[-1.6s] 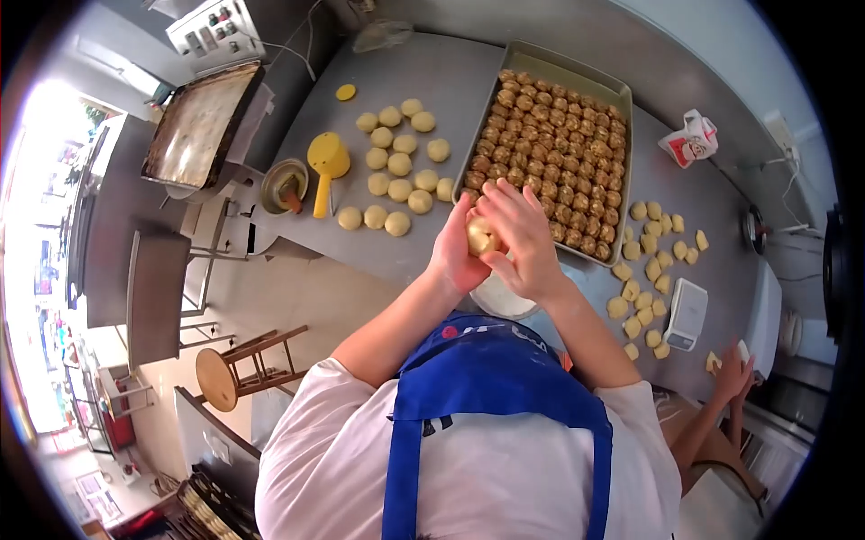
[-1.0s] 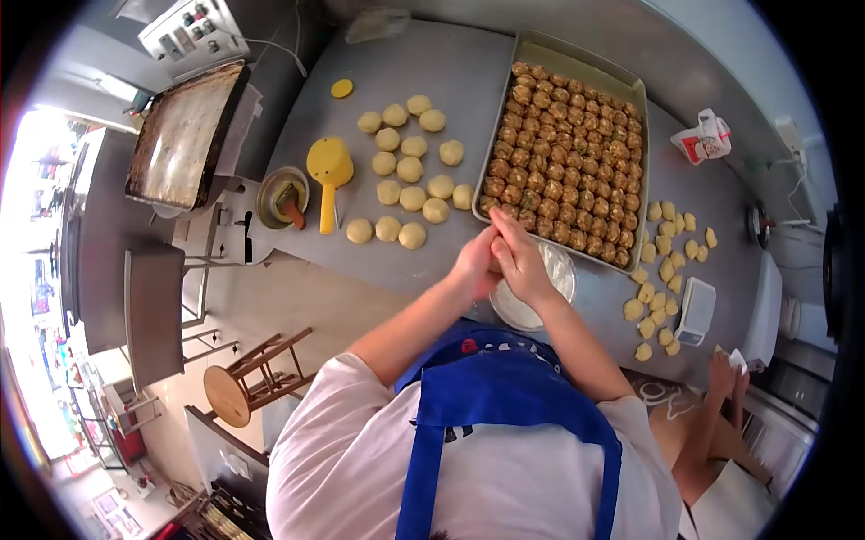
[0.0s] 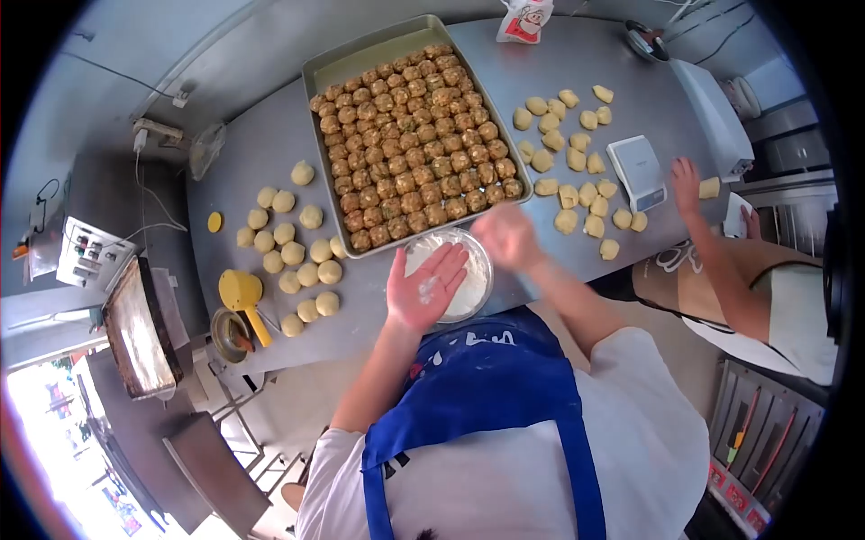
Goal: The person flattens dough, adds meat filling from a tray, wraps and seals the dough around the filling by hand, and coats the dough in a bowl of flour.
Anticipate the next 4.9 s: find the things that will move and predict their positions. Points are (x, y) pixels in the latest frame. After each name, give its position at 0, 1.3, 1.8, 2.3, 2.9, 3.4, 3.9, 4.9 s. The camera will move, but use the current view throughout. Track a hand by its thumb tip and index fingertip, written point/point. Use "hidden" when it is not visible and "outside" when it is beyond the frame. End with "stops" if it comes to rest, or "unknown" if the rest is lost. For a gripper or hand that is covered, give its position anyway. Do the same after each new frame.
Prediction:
pale dough piece: (546, 186) hidden (426, 287) (403, 247) (370, 252) (374, 246) (381, 245) (432, 234)
brown meat filling ball: hidden hidden hidden hidden (436, 96) (444, 134) (431, 188) (426, 266)
left hand: (403, 250)/(452, 244) (342, 269)/(408, 218) (360, 262)/(438, 239) (328, 240)/(376, 199) (367, 260)/(360, 256) (360, 247)/(341, 238) (375, 254)/(360, 246) (391, 274)/(413, 243)
right hand: (482, 233)/(482, 232) (379, 305)/(374, 237) (385, 255)/(376, 249) (397, 231)/(390, 198) (431, 99)/(443, 84) (438, 145)/(449, 117) (430, 201)/(442, 160) (403, 293)/(387, 243)

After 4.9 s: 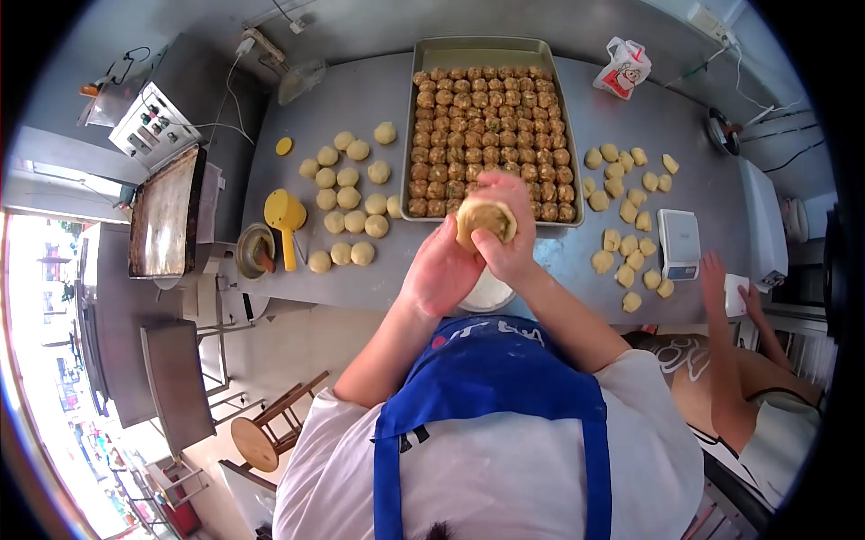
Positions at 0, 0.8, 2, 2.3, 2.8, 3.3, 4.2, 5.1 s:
pale dough piece: (485, 223) (467, 211) (470, 251) (447, 255) (417, 262) (317, 221) stops
pale dough piece: (603, 261) (603, 261) (603, 261) (603, 261) (603, 261) (603, 261) (608, 264) (464, 267)
brown meat filling ball: (487, 221) (464, 212) hidden hidden hidden hidden hidden hidden
left hand: (455, 216)/(481, 202) (450, 219)/(462, 189) (424, 225)/(469, 210) (406, 221)/(434, 216) (362, 231)/(396, 222) (324, 215)/(311, 209) (439, 244)/(460, 243) (446, 228)/(476, 235)
right hand: (459, 238)/(465, 187) (463, 216)/(448, 198) (460, 242)/(444, 227) (421, 267)/(408, 240) (380, 254)/(369, 241) (487, 307)/(487, 271) (609, 278)/(608, 261) (445, 266)/(452, 228)

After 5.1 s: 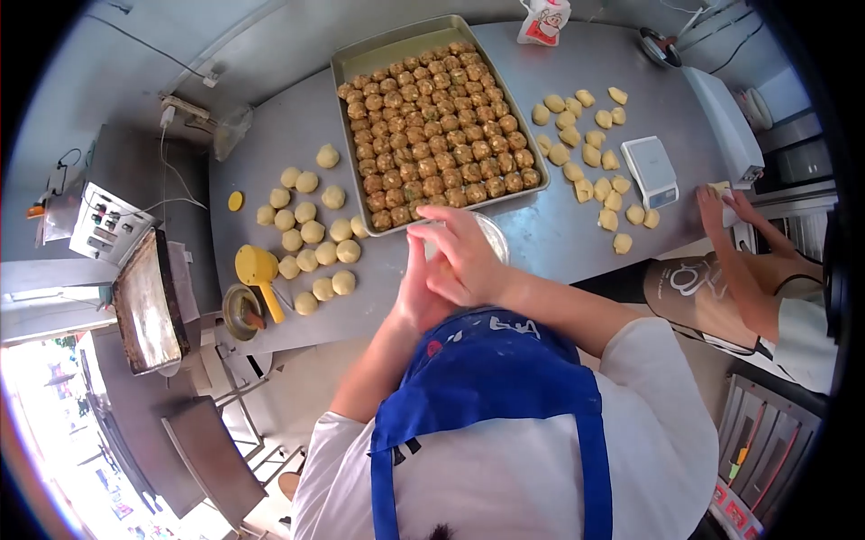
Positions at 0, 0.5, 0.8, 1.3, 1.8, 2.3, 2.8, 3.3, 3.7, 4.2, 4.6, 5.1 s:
pale dough piece: (445, 269) (434, 266) (427, 264) (409, 226) (384, 236) (440, 228) (435, 245) (430, 240) (422, 232) (424, 224) (427, 232) (407, 237)
brown meat filling ball: hidden hidden hidden (348, 101) (349, 106) (428, 224) (425, 252) (420, 251) (417, 240) (414, 231) hidden hidden
left hand: (414, 236)/(446, 233) (364, 251)/(410, 215) (372, 207)/(441, 199) (383, 215)/(397, 207) (356, 223)/(369, 215) (411, 223)/(433, 210) (397, 249)/(415, 227) (404, 245)/(413, 207) (409, 241)/(398, 204) (391, 246)/(385, 205) (392, 265)/(372, 211) (344, 244)/(369, 210)
right hand: (424, 278)/(417, 237) (398, 251)/(404, 257) (423, 229)/(414, 218) (345, 120)/(343, 107) (346, 116)/(346, 99) (423, 249)/(418, 202) (427, 265)/(407, 235) (419, 235)/(401, 225) (405, 218)/(392, 225) (403, 225)/(385, 230) (417, 234)/(388, 229) (383, 233)/(362, 226)

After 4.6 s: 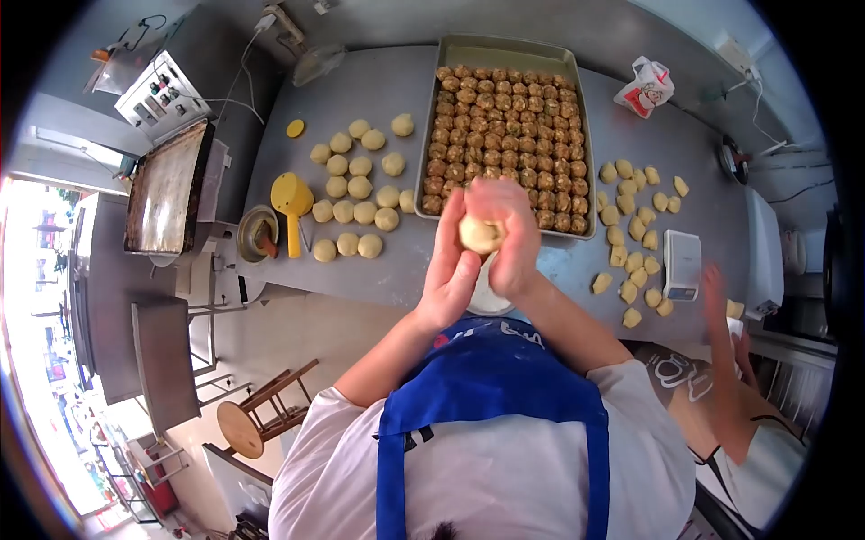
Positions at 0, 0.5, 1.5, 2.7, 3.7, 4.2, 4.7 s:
pale dough piece: (480, 232) (459, 230) (313, 174) stops
pale dough piece: (601, 282) (601, 282) (601, 282) hidden (503, 205) (471, 228) (503, 230)
brown meat filling ball: hidden hidden hidden hidden hidden (568, 106) (520, 207)
left hand: (460, 246)/(456, 191) (413, 209)/(444, 189) (460, 220)/(487, 232) (423, 201)/(489, 191) (434, 161)/(505, 157) (464, 212)/(471, 215) (499, 215)/(505, 213)
right hand: (492, 229)/(466, 214) (452, 215)/(435, 201) (477, 301)/(481, 272) (445, 258)/(459, 199) (505, 208)/(507, 181) (565, 103)/(577, 100) (524, 204)/(530, 175)

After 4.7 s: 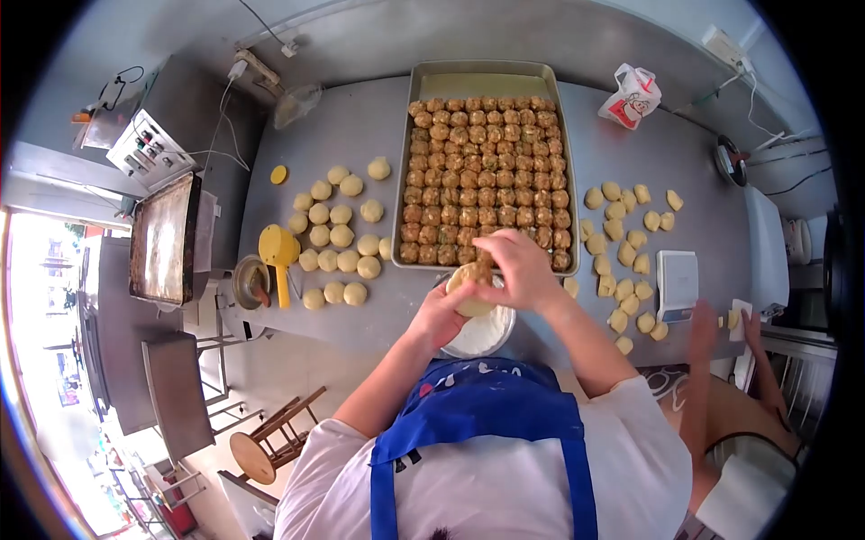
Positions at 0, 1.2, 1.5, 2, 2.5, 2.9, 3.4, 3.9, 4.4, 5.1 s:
pale dough piece: (469, 289) (368, 346) (360, 330) (368, 338) (375, 333) (380, 329) (391, 301) (401, 253) (353, 157) (353, 157)
brown meat filling ball: (481, 270) (382, 335) (372, 319) hidden hidden hidden hidden hidden hidden hidden
left hand: (463, 277)/(472, 269) (364, 331)/(379, 300) (367, 324)/(375, 291) (381, 332)/(380, 302) (376, 335)/(370, 296) (395, 325)/(396, 288) (379, 262)/(402, 244) (394, 215)/(411, 223) (390, 188)/(391, 183) (436, 299)/(468, 301)
right hand: (486, 266)/(491, 235) (381, 330)/(364, 302) (386, 315)/(364, 283) (371, 313)/(363, 303) (368, 331)/(360, 319) (380, 320)/(369, 308) (376, 302)/(356, 274) (411, 283)/(422, 242) (472, 360)/(472, 333) (563, 299)/(571, 285)

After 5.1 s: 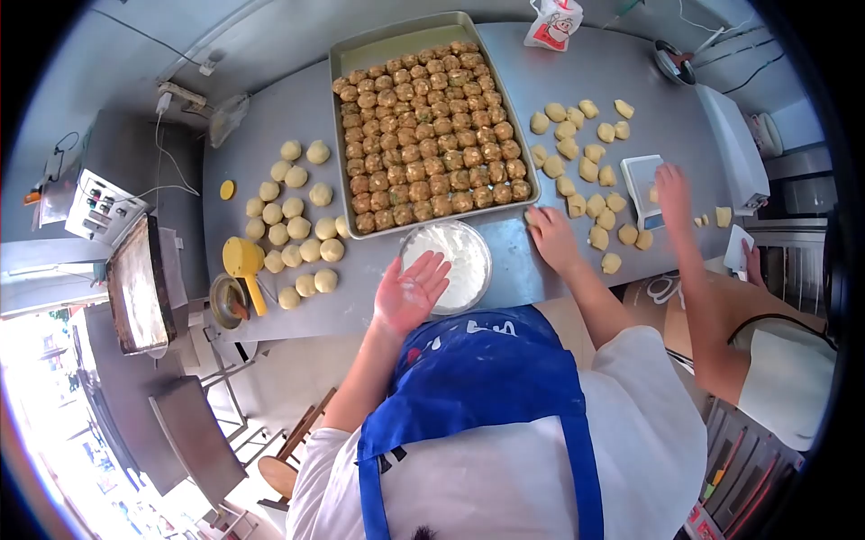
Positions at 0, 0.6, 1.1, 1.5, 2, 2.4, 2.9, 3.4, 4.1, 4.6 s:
pale dough piece: (534, 215) (431, 276) (433, 285) (435, 292) (422, 204) (423, 227) (406, 229) (422, 253) (392, 240) (394, 251)
brown meat filling ball: hidden hidden hidden hidden hidden (468, 55) (438, 139) (425, 253) (391, 245) (392, 255)
left hand: (399, 257)/(433, 251) (397, 244)/(443, 243) (373, 262)/(421, 231) (374, 242)/(451, 231) (356, 188)/(421, 165) (408, 212)/(422, 206) (391, 220)/(404, 211) (407, 247)/(429, 232) (378, 252)/(393, 219) (402, 262)/(393, 217)
right hand: (533, 227)/(537, 210) (413, 302)/(410, 266) (390, 286)/(382, 268) (409, 218)/(393, 218) (422, 206)/(425, 180) (462, 60)/(470, 48) (438, 139)/(441, 127) (421, 271)/(421, 234) (398, 247)/(388, 217) (406, 240)/(382, 235)

